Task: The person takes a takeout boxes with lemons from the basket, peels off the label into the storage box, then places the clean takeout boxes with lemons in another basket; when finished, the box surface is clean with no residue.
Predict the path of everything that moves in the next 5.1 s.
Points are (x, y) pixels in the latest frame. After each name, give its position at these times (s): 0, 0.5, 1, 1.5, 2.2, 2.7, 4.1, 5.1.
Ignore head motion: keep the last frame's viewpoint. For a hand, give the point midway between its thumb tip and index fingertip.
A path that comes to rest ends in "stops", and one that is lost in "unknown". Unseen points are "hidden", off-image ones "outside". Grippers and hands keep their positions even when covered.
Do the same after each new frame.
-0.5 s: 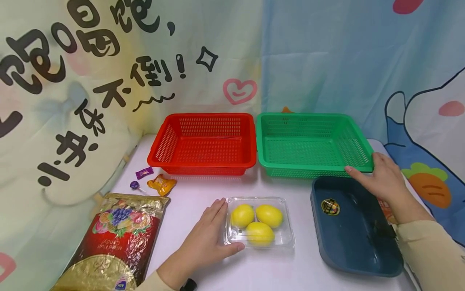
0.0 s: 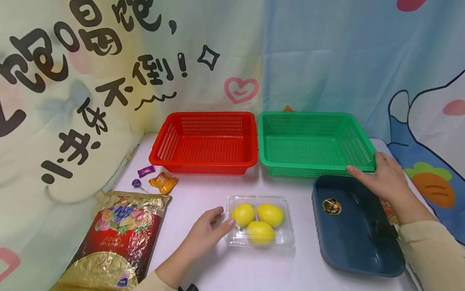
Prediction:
clear plastic box with three lemons: (260, 221) (260, 221) (262, 222) (264, 221) (266, 215) (274, 204) (294, 156) (300, 138)
left hand: (235, 213) (243, 214) (243, 211) (244, 209) (244, 203) (249, 192) (267, 146) (276, 130)

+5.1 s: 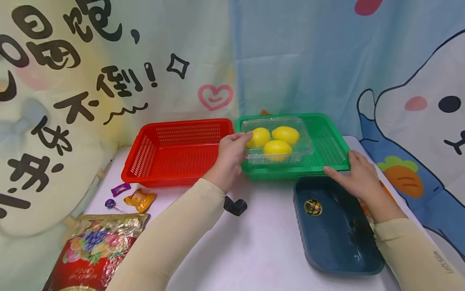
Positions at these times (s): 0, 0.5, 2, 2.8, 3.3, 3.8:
clear plastic box with three lemons: (277, 140) (280, 142) (284, 149) (283, 154) stops
left hand: (253, 134) (259, 136) (266, 141) (264, 148) (263, 142) (265, 128)

